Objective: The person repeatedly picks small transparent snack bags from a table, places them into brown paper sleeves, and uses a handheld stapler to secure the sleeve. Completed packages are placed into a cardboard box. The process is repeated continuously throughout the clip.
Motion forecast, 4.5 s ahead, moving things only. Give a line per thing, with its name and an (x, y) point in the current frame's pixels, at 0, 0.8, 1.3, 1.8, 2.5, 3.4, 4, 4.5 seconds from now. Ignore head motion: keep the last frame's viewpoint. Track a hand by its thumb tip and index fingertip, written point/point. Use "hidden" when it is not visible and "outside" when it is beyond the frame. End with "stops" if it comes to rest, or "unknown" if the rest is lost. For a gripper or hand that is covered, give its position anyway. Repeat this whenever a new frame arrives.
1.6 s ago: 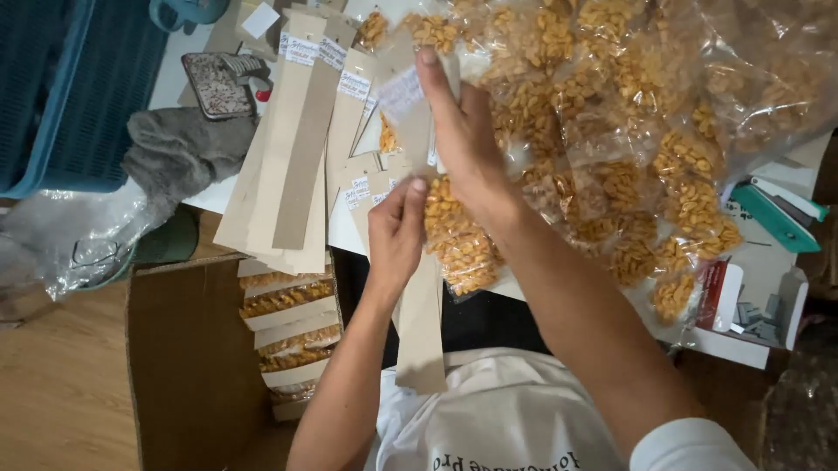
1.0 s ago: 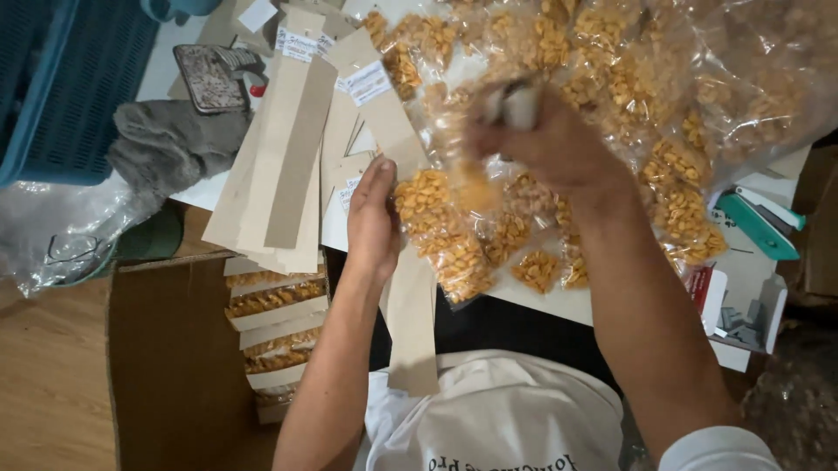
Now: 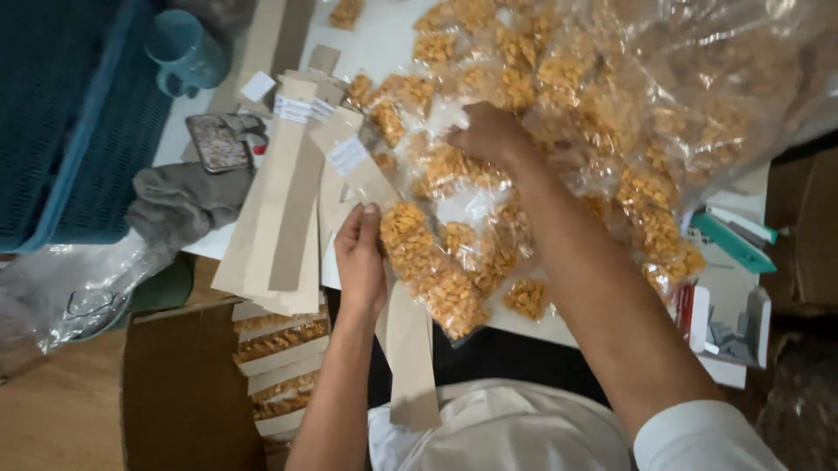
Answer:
small beige stapler: (453, 120) (408, 119) (548, 207) (658, 277) (554, 307) (613, 228) (583, 227) (534, 234)
labelled brown cardboard strip: (367, 183) (392, 199) (249, 282) (326, 278) hidden hidden hidden hidden
labelled brown cardboard strip: hidden hidden hidden hidden (397, 295) (399, 301) (349, 167) (417, 137)
small clear snack bag: (443, 164) (409, 225) hidden hidden hidden hidden hidden hidden
small clear snack bag: hidden hidden hidden hidden hidden hidden (558, 215) (473, 279)
left hand: (372, 212)/(384, 214) (382, 209)/(408, 224) (234, 306)/(238, 296) (391, 298)/(398, 296) (404, 372)/(375, 378) (396, 380)/(376, 373) (384, 305)/(385, 298) (453, 248)/(465, 222)
right hand: (450, 137)/(461, 120) (387, 114)/(380, 145) unknown

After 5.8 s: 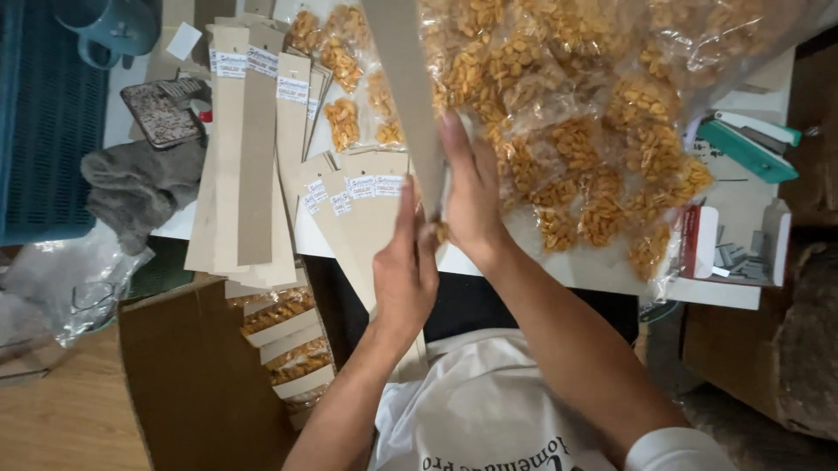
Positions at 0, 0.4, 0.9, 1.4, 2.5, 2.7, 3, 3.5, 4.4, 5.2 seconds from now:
small beige stapler: (458, 144) (547, 187) (448, 146) (468, 195) (424, 165) (435, 210) (439, 178) (453, 147) (499, 165) (528, 173)
labelled brown cardboard strip: (409, 105) (354, 114) (377, 107) (357, 155) (362, 131) (320, 141) (363, 130) (405, 120) (445, 120) (384, 148)
small clear snack bag: (439, 233) (412, 227) (413, 230) hidden hidden hidden hidden hidden hidden hidden
small clear snack bag: hidden (477, 188) (442, 221) (426, 249) hidden hidden hidden hidden hidden hidden
small clear snack bag: hidden hidden hidden hidden hidden (433, 183) (440, 204) (442, 238) hidden hidden
small clear snack bag: hidden hidden hidden hidden hidden hidden hidden hidden (465, 217) (439, 220)
left hand: (427, 234)/(411, 185) (388, 211)/(399, 214) (399, 200)/(420, 214) (395, 234)/(409, 228) (401, 231)/(423, 247) (370, 217)/(384, 216) (372, 206)/(387, 196) (419, 213)/(434, 238) (439, 189)/(465, 193) (411, 196)/(405, 194)
right hand: (443, 121)/(405, 139) (493, 189)/(507, 186) (403, 168)/(418, 168) (445, 206)/(457, 170) (402, 144)/(397, 173) (446, 214)/(441, 181) (431, 206)/(418, 169) (441, 107)/(421, 141) (477, 177)/(484, 161) (549, 190)/(530, 159)

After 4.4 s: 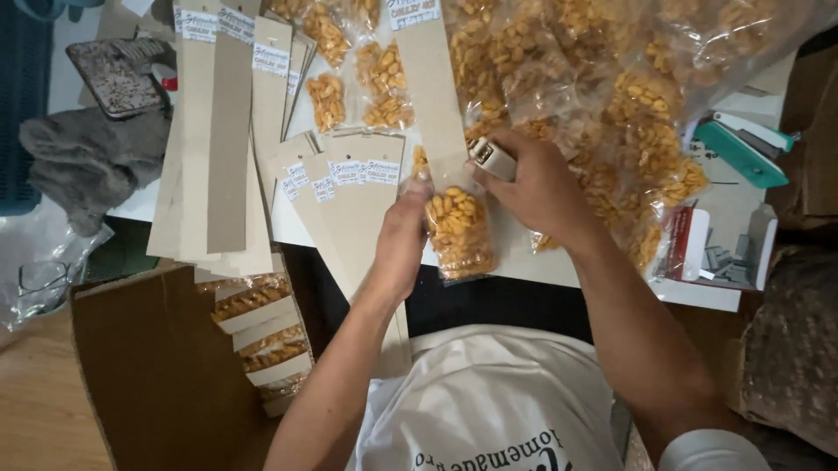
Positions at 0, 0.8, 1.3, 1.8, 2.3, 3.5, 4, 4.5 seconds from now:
small beige stapler: (492, 158) (521, 167) (473, 130) (523, 106) (505, 133) (510, 115) (471, 64) (554, 74)
labelled brown cardboard strip: (436, 105) (369, 132) (407, 100) (458, 106) (427, 94) (418, 104) (422, 108) (385, 112)
small clear snack bag: (454, 212) (425, 213) hidden hidden hidden hidden hidden hidden
small clear snack bag: hidden (488, 148) (449, 205) (477, 213) (458, 210) hidden hidden hidden
small clear snack bag: hidden hidden hidden hidden (494, 177) (449, 188) hidden hidden
small clear snack bag: hidden hidden hidden hidden hidden (501, 165) (458, 190) (429, 181)
left hand: (428, 181)/(455, 186) (397, 187)/(389, 183) (431, 172)/(449, 181) (451, 195)/(469, 207) (414, 159)/(424, 152) (415, 158)/(412, 145) (432, 165)/(446, 200) (393, 154)/(389, 141)
right hand: (468, 169)/(477, 153) (541, 186)/(523, 152) (445, 165)/(463, 137) (466, 135)/(485, 107) (480, 156)/(491, 133) (481, 145)/(478, 101) (438, 20)/(421, 67) (495, 79)/(505, 80)

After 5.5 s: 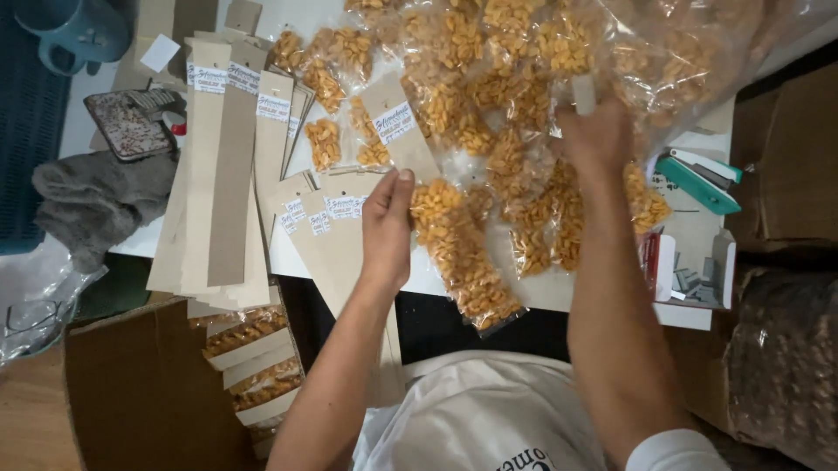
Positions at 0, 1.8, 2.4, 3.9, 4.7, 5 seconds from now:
small beige stapler: (583, 94) hidden (550, 225) (475, 157) (586, 158) (477, 160)
labelled brown cardboard strip: (410, 157) (201, 360) hidden hidden hidden hidden
labelled brown cardboard strip: hidden (356, 291) (372, 276) (412, 113) (376, 96) (417, 91)
small clear snack bag: hidden hidden (531, 253) (435, 220) (421, 218) hidden
small clear snack bag: hidden hidden hidden hidden (478, 213) (441, 221)
left hand: (407, 175)/(408, 191) (244, 349)/(269, 335) (369, 367)/(331, 383) (419, 215)/(413, 205) (402, 194)/(414, 198) (417, 183)/(444, 193)

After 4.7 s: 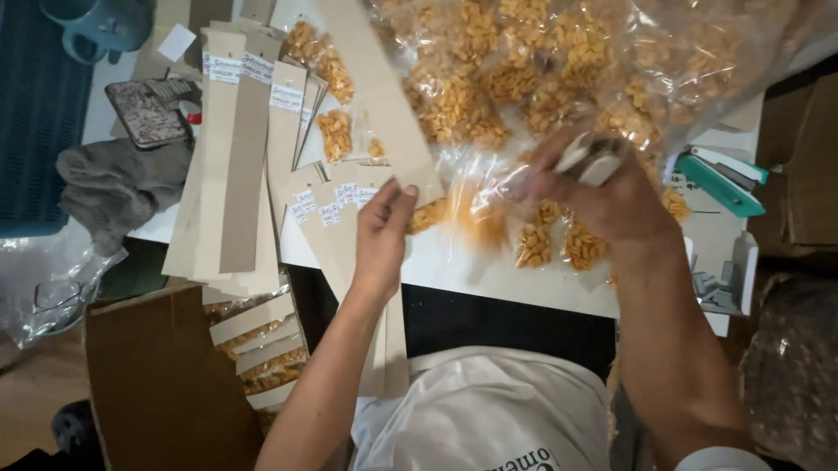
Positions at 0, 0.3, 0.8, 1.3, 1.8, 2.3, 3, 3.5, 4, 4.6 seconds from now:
small beige stapler: (591, 160) (482, 158) (494, 149) (503, 194) (446, 258) (482, 173) (461, 234) (586, 161) (538, 188) (436, 167)
labelled brown cardboard strip: (382, 92) (422, 87) (485, 106) (387, 113) (385, 106) (387, 114) (354, 130) (342, 146) (367, 129) (385, 133)
small clear snack bag: (479, 212) (444, 218) (464, 235) (443, 232) hidden hidden hidden hidden hidden hidden
small clear snack bag: hidden hidden hidden (486, 202) (430, 216) (428, 230) (417, 249) (415, 241) (422, 243) hidden
small clear snack bag: hidden hidden hidden hidden hidden hidden hidden (548, 174) (464, 240) (429, 242)
left hand: (406, 190)/(419, 194) (419, 180)/(448, 190) (457, 223)/(470, 218) (414, 199)/(410, 192) (392, 196)/(407, 190) (400, 204)/(412, 242) (387, 229)/(412, 237) (387, 224)/(385, 216) (397, 221)/(403, 210) (406, 225)/(414, 249)
right hand: (511, 181)/(518, 179) (455, 171)/(465, 153) (488, 120)/(464, 126) (516, 204)/(515, 171) (459, 223)/(454, 222) (444, 176)/(451, 177) (468, 223)/(466, 209) (541, 174)/(564, 160) (486, 212)/(488, 199) (435, 135)/(414, 150)

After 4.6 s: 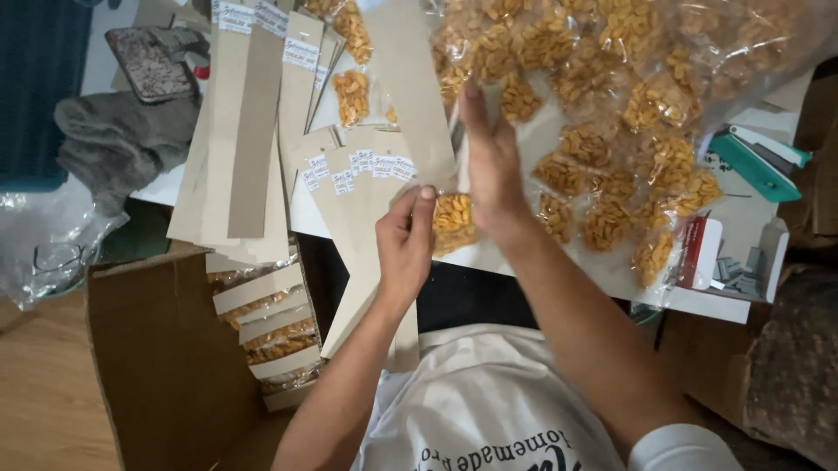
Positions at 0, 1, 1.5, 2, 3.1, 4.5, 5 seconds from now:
small beige stapler: (469, 131) (471, 156) (451, 141) (438, 101) (436, 88) (445, 110) (449, 74)
labelled brown cardboard strip: (414, 92) (319, 108) (385, 84) (401, 89) (391, 88) (383, 88) (379, 88)
small clear snack bag: (452, 213) (412, 216) hidden hidden hidden hidden hidden
small clear snack bag: hidden (436, 156) (425, 205) (443, 209) hidden hidden hidden
left hand: (429, 194)/(436, 220) (376, 191)/(377, 182) (376, 168)/(412, 163) (419, 191)/(436, 183) (409, 176)/(428, 188) (375, 139)/(405, 132) (393, 152)/(416, 152)
right hand: (473, 94)/(444, 112) (447, 172)/(472, 166) (417, 158)/(434, 137) (420, 80)/(420, 123) (393, 78)/(397, 102) (426, 126)/(438, 109) (403, 87)/(432, 92)

